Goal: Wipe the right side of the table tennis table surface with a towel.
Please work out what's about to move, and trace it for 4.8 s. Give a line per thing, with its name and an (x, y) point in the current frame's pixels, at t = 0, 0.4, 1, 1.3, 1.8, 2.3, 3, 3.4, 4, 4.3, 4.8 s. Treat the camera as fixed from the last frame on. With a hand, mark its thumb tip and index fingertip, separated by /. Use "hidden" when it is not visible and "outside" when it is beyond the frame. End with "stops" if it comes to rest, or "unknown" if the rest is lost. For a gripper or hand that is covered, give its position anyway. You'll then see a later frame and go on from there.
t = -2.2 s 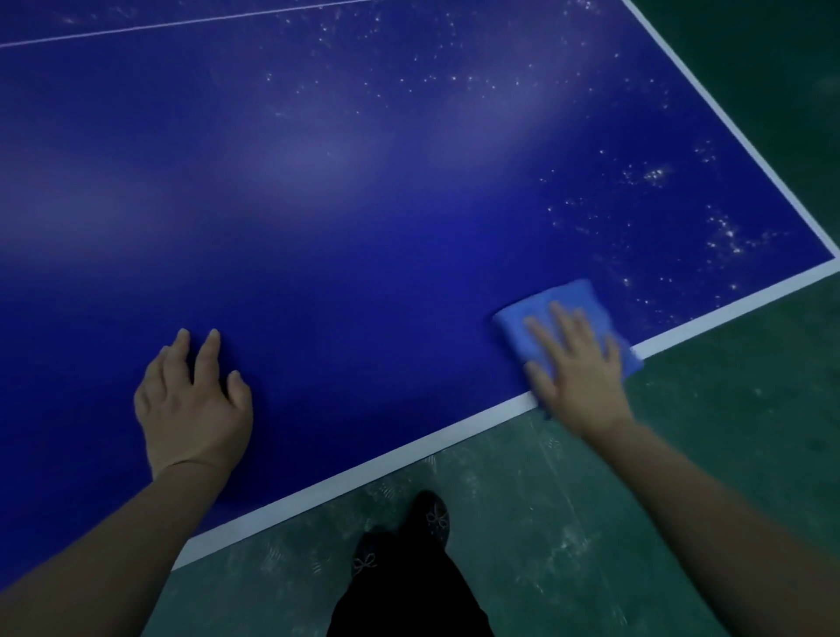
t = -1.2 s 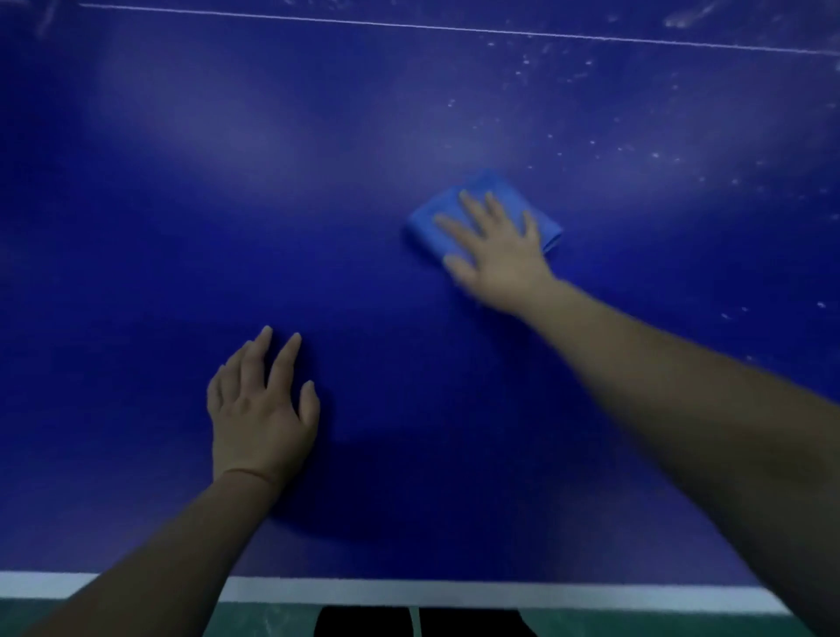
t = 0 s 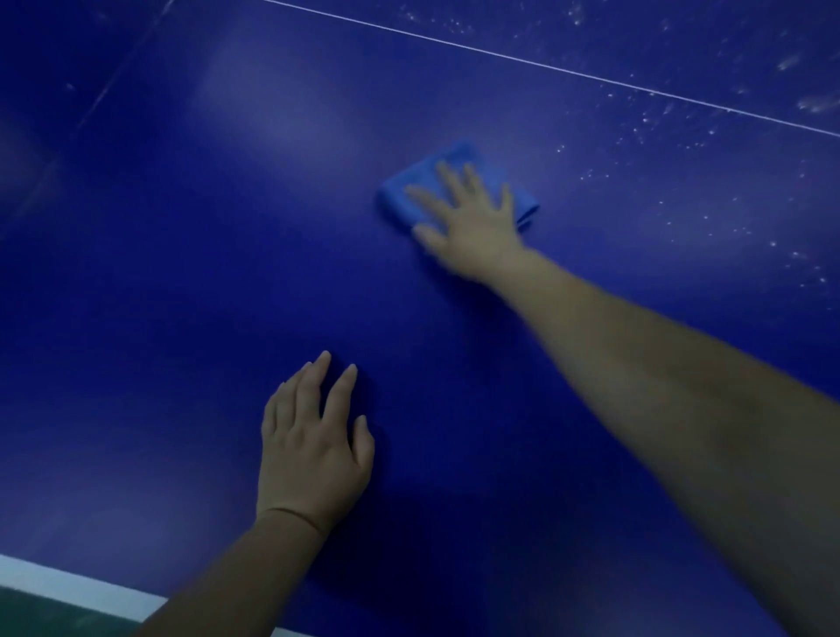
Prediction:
blue folded towel: (458, 201) (538, 254) (574, 224) (558, 118) (520, 107) (537, 119) (719, 127) (669, 125) (639, 196) (708, 192) (674, 234)
left hand: (354, 419)/(340, 373) (361, 412)/(343, 371) (418, 297)/(403, 253) (419, 297)/(402, 258) stops
right hand: (421, 227)/(417, 189) (496, 273)/(502, 232) (530, 244)/(538, 206) (532, 131)/(539, 105) (479, 124)/(480, 97) (487, 122)/(492, 96) (671, 121)/(692, 104) (618, 122)/(634, 99) (593, 220)/(598, 185) (670, 169)/(681, 158) (638, 214)/(640, 204)

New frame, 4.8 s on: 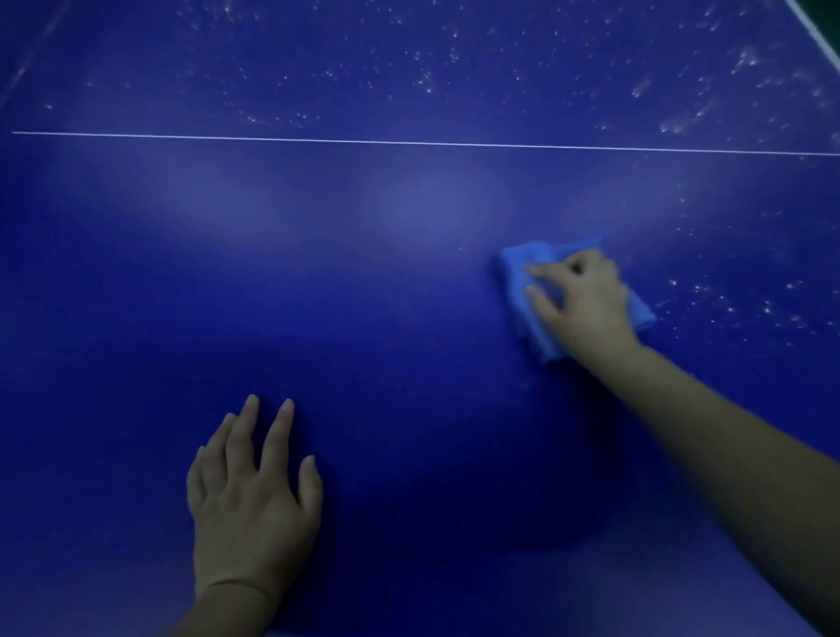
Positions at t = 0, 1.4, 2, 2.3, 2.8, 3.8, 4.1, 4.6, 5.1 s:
blue folded towel: (572, 299) (593, 273) (702, 293) (538, 381) (641, 390) outside (696, 633) outside outside
left hand: (307, 461)/(282, 410) (303, 460)/(279, 410) (307, 461)/(281, 408) (306, 461)/(279, 409) (306, 461)/(279, 408) outside/(417, 572) outside/(415, 566) outside/(412, 567) outside/(416, 568)
right hand: (530, 287)/(532, 272) (564, 248)/(573, 228) (678, 262)/(693, 246) (514, 378)/(506, 350) (596, 372)/(603, 339) outside (678, 624)/(665, 570) outside/(668, 622) outside

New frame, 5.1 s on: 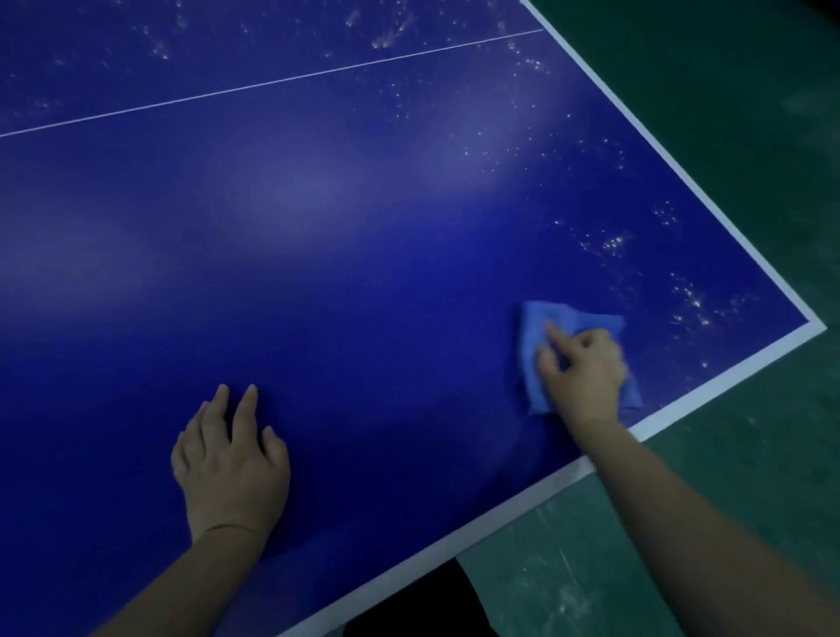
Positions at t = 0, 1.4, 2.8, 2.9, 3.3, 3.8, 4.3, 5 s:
blue folded towel: (577, 360) (691, 302) (599, 302) (616, 247) (601, 281) (683, 299) (742, 312) (686, 345)
left hand: (265, 431)/(245, 395) (477, 363)/(446, 334) (481, 363)/(447, 335) (481, 364)/(447, 334) (477, 362)/(445, 335) stops
right hand: (535, 356)/(538, 336) (687, 293)/(683, 274) (580, 293)/(571, 270) (593, 243)/(586, 220) (578, 284)/(567, 264) (645, 293)/(643, 272) (718, 291)/(729, 271) (641, 348)/(639, 320)

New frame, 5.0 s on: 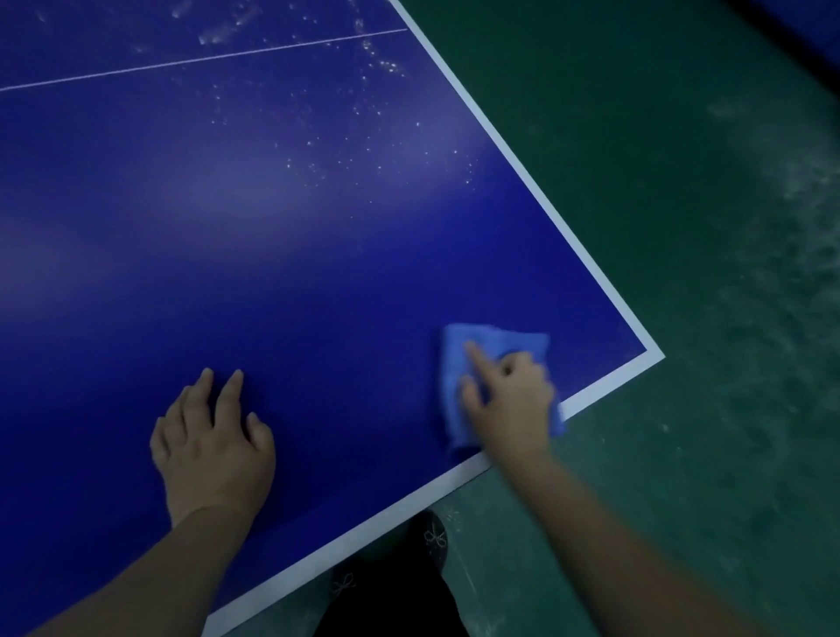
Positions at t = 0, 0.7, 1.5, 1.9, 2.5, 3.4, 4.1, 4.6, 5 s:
blue folded towel: (501, 385) (421, 393) (355, 202) (389, 229) (388, 253) (312, 193) (347, 115) (292, 201) (429, 123)
left hand: (247, 418)/(228, 378) (245, 417)/(228, 377) (263, 386)/(228, 369) stops
right hand: (454, 389)/(458, 356) (391, 396)/(386, 365) (334, 210)/(319, 188) (364, 244)/(351, 222) (366, 264)/(354, 238) (299, 189)/(285, 167) (328, 112)/(320, 102) (277, 205)/(258, 198) (412, 124)/(407, 111)

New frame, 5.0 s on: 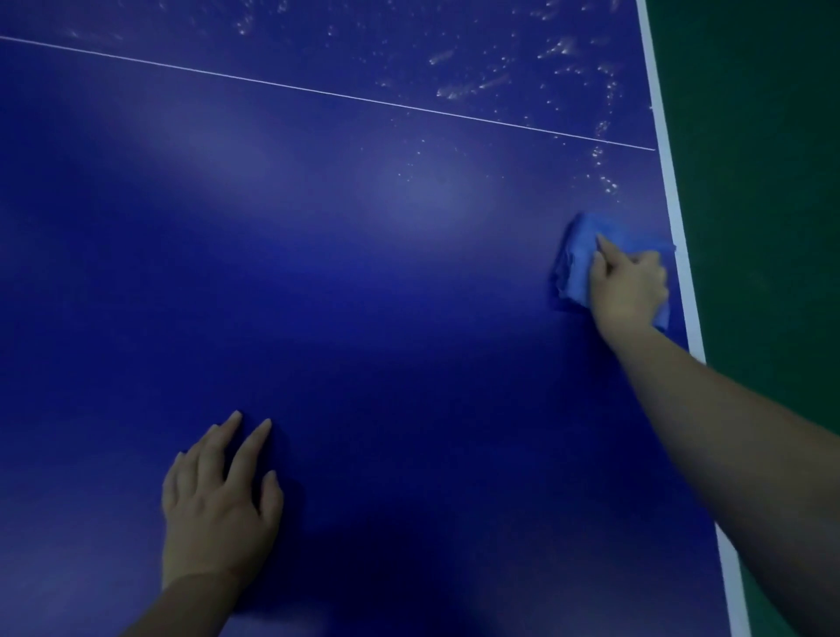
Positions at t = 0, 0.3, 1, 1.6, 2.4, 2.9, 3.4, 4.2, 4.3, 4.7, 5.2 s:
blue folded towel: (614, 272) (447, 480) (608, 621) (640, 229) (642, 153) (605, 153) (524, 128) (457, 179) (402, 170) (418, 160) (398, 127)
left hand: (266, 474)/(257, 428) (268, 475)/(258, 426) (274, 476)/(259, 432) (534, 331)/(492, 315) (534, 328)/(490, 315) (533, 330)/(489, 320) (533, 327)/(486, 322) (532, 310)/(488, 325) stops
right hand: (593, 265)/(597, 247) (431, 484)/(411, 454) (595, 615)/(571, 572) (625, 223)/(608, 210) (626, 162)/(610, 148) (594, 151)/(581, 134) (517, 138)/(499, 122) (445, 190)/(419, 185) (397, 181)/(370, 179) (414, 174)/(390, 166) (384, 152)/(364, 141)

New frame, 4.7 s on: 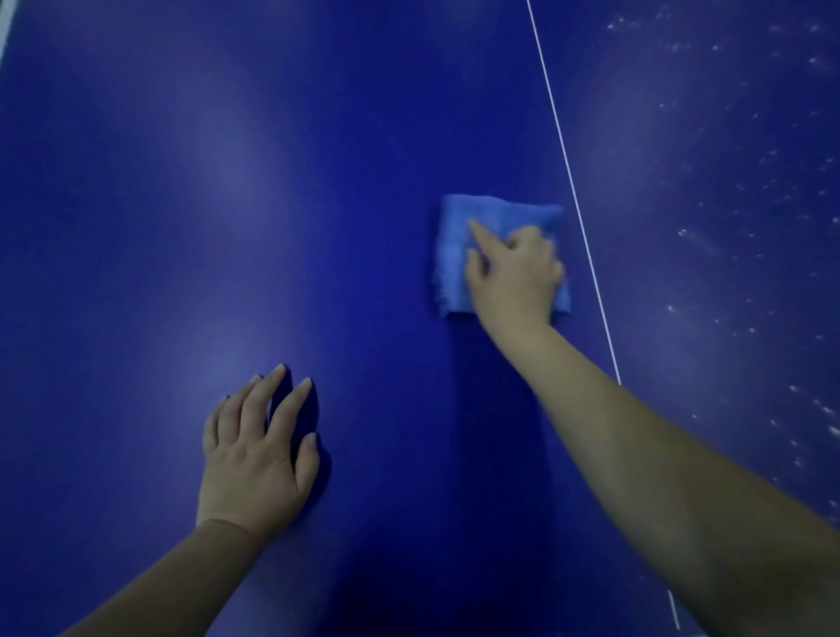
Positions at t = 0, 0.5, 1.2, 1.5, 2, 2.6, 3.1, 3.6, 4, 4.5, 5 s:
blue folded towel: (503, 256) (542, 219) (658, 205) (489, 300) (596, 217) (680, 325) (590, 355) (494, 399) (538, 409) (746, 469) (779, 578)
right hand: (478, 256)/(480, 227) (497, 214)/(506, 190) (637, 189)/(659, 174) (455, 311)/(459, 277) (578, 199)/(595, 176) (658, 307)/(678, 281) (574, 333)/(583, 302) (467, 402)/(464, 362) (508, 399)/(518, 365) (691, 443)/(718, 420) (746, 552)/(775, 523)

